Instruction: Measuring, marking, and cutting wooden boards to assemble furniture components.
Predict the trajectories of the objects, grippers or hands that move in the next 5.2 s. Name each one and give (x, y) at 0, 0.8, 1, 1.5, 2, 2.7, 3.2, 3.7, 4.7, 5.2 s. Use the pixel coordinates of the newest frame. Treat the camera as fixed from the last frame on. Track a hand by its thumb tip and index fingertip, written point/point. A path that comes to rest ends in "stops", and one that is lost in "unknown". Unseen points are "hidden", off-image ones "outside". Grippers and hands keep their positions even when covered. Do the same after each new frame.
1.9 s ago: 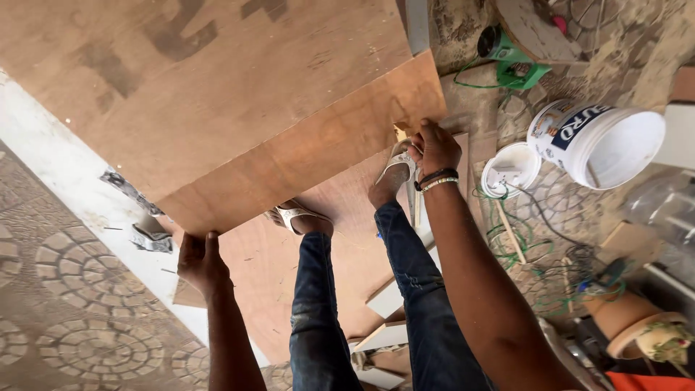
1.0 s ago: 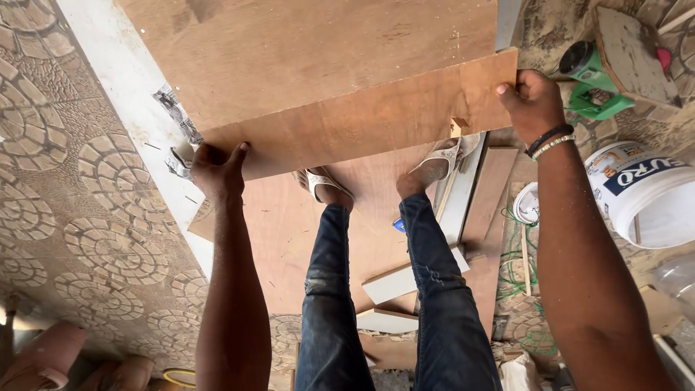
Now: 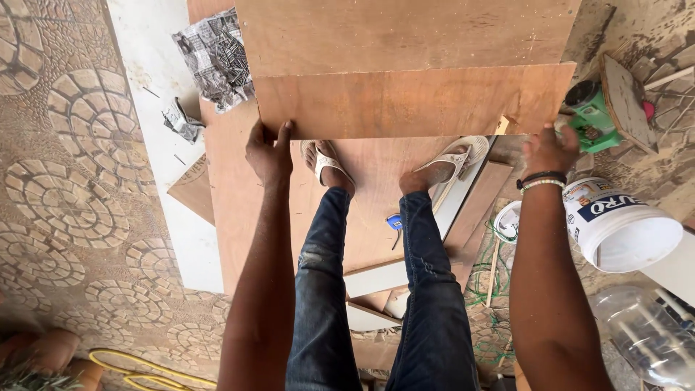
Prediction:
narrow plywood board with chipped spot: (410, 103) (407, 103) (398, 106) (405, 109) (420, 115) (435, 160) (449, 150) (428, 142) (410, 117) (426, 114)
left hand: (289, 121)/(272, 115) (302, 113)/(273, 115) (283, 86)/(246, 111) (266, 76)/(261, 92) (275, 71)/(264, 91) (233, 143)/(236, 135) (241, 167)/(238, 144) (306, 127)/(266, 125) (327, 113)/(343, 129) (418, 112)/(403, 32)
right hand: (547, 122)/(563, 122) (543, 76)/(554, 65) (530, 79)/(537, 74) (536, 63)/(543, 66) (549, 69)/(553, 70) outside/(641, 179) outside/(661, 178) (629, 107)/(583, 107) (489, 108)/(479, 113) (495, 118)/(482, 126)

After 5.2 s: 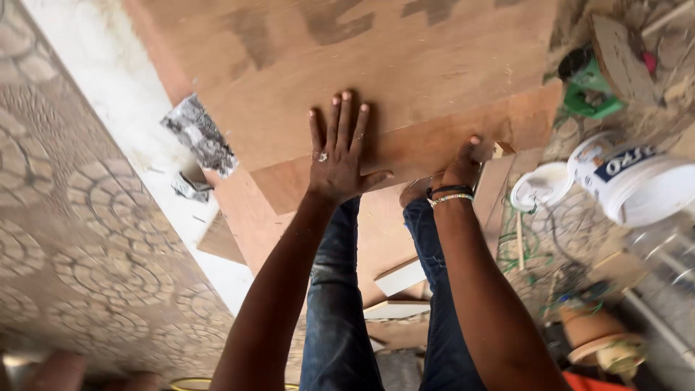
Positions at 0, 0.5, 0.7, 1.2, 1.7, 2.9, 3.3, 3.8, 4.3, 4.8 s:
narrow plywood board with chipped spot: (407, 150) (382, 115) (373, 102) (319, 68) (320, 82) outside outside stops
blue and white tape measure: (412, 210) (412, 210) (412, 210) (412, 210) (412, 210) (443, 219) (454, 213) (491, 158) (509, 109) (512, 114)
left hand: (393, 174)/(359, 104) (372, 164)/(377, 123) (371, 163)/(373, 118) (372, 161)/(360, 112) (407, 138)/(394, 100) (355, 101)/(380, 33) (433, 187)/(423, 165) (478, 98)/(472, 107) (500, 24)/(488, 35) (500, 26)/(491, 39)
right hand: (479, 138)/(471, 137) (488, 121)/(489, 121) (492, 116)/(498, 109) (499, 133)/(502, 115) (524, 220)/(522, 217) (458, 214)/(437, 213) (474, 225)/(460, 206) (475, 163)/(474, 152) (499, 102)/(490, 114) (499, 104)/(488, 116)

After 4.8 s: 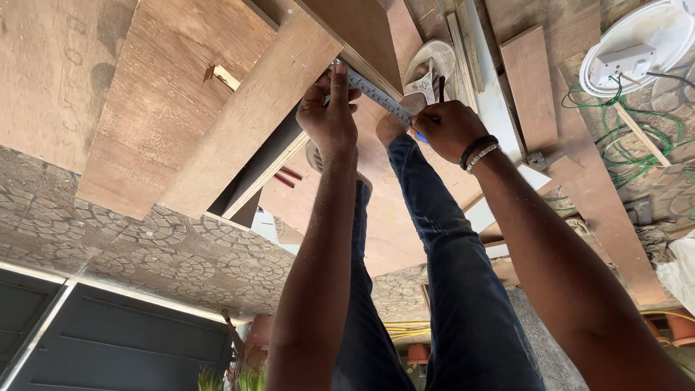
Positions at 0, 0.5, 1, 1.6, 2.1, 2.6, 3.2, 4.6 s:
narrow plywood board with chipped spot: (163, 98) (173, 93) (167, 101) (172, 100) (171, 103) (196, 120) (218, 18) outside
blue and white tape measure: (425, 131) (360, 205) (259, 102) (273, 97) (278, 104) (377, 128) (438, 137) outside
left hand: (339, 68)/(345, 79) (149, 34)/(105, 19) (130, 38)/(107, 20) (128, 38)/(101, 21) (132, 42)/(108, 25) (272, 76)/(248, 54) (262, 46)/(172, 55) outside
right hand: (416, 118)/(417, 129) (357, 178)/(359, 192) (257, 69)/(272, 83) (265, 70)/(281, 76) (269, 76)/(286, 80) (392, 95)/(390, 113) (451, 96)/(445, 105) outside

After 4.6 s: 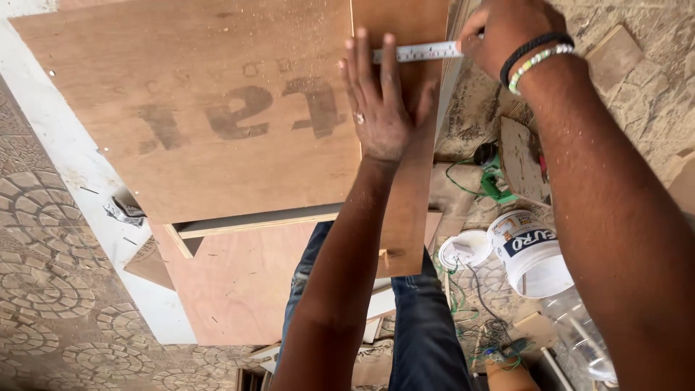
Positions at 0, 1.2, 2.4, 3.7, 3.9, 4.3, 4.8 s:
narrow plywood board with chipped spot: (396, 114) (396, 129) stops
blue and white tape measure: (483, 43) (483, 11) outside outside outside (426, 19) (427, 15)
light blue pen: hidden hidden (487, 27) (501, 25) (501, 24) (497, 23) (510, 1)
left hand: (426, 72)/(380, 35) (421, 57)/(419, 14) (415, 52)/(406, 10) (425, 48)/(410, 10) (426, 48)/(410, 10) (426, 48)/(409, 11) (420, 48)/(406, 9)
right hand: (463, 39)/(470, 42) (588, 119)/(595, 93) (467, 3)/(455, 3) (448, 3)/(462, 3) (447, 5)/(462, 3) (447, 7)/(461, 1) outside

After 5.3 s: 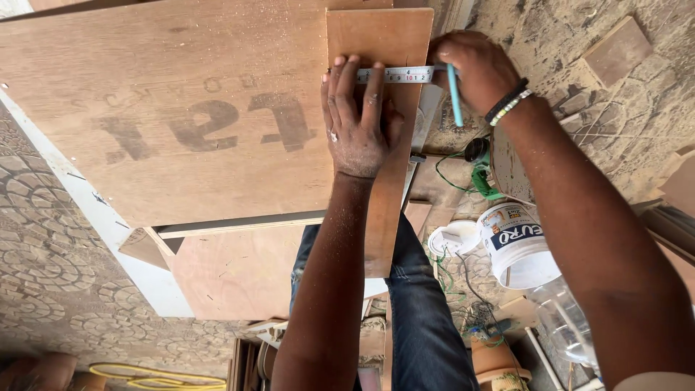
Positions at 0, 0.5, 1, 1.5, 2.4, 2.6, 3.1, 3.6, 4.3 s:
blue and white tape measure: (440, 74) (447, 257) (432, 283) (417, 278) (400, 293) (401, 302) (408, 290) (416, 270) (434, 283)
light blue pen: (454, 95) (474, 241) (430, 290) (419, 281) (402, 272) (402, 328) (419, 303) (379, 359) (409, 310)
left hand: (391, 103)/(376, 64) (365, 182)/(308, 166) (342, 271)/(347, 266) (361, 271)/(359, 260) (371, 275)/(373, 269) stops
right hand: (433, 73)/(430, 61) (427, 243)/(428, 243) (427, 284)/(428, 282) (417, 281)/(415, 279) (390, 272)/(400, 264) (382, 312)/(403, 291) (396, 304)/(401, 282) (367, 341)/(358, 317) (390, 290)/(392, 291)

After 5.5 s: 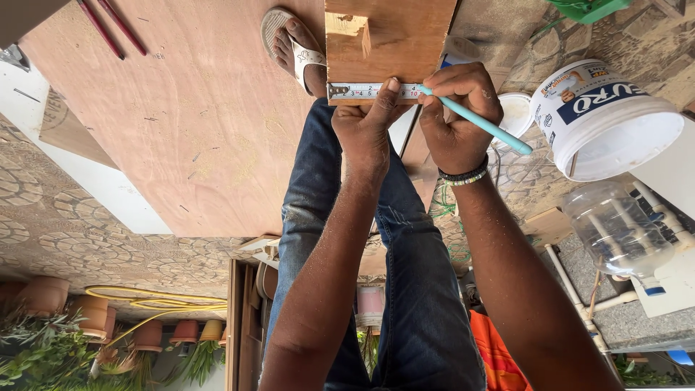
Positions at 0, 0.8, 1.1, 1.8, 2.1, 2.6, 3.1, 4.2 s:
blue and white tape measure: (460, 52) (452, 47) (441, 55) (448, 67) (456, 63) (487, 65) (440, 199) (219, 105)
light blue pen: (476, 119) (470, 115) (472, 114) (416, 100) (437, 80) (471, 91) (467, 187) hidden
left hand: (392, 85)/(391, 82) (389, 84)/(388, 81) (389, 86)/(389, 83) (386, 82)/(390, 78) (387, 65)/(391, 59) (368, 22)/(400, 42) (399, 164)/(395, 143) (344, 219)/(329, 185)
right hand: (423, 89)/(437, 92) (418, 87)/(434, 88) (421, 86)/(437, 87) (419, 83)/(418, 40) (422, 68)/(426, 11) (448, 72)/(456, 45) (424, 168)/(433, 134) (470, 225)/(480, 222)

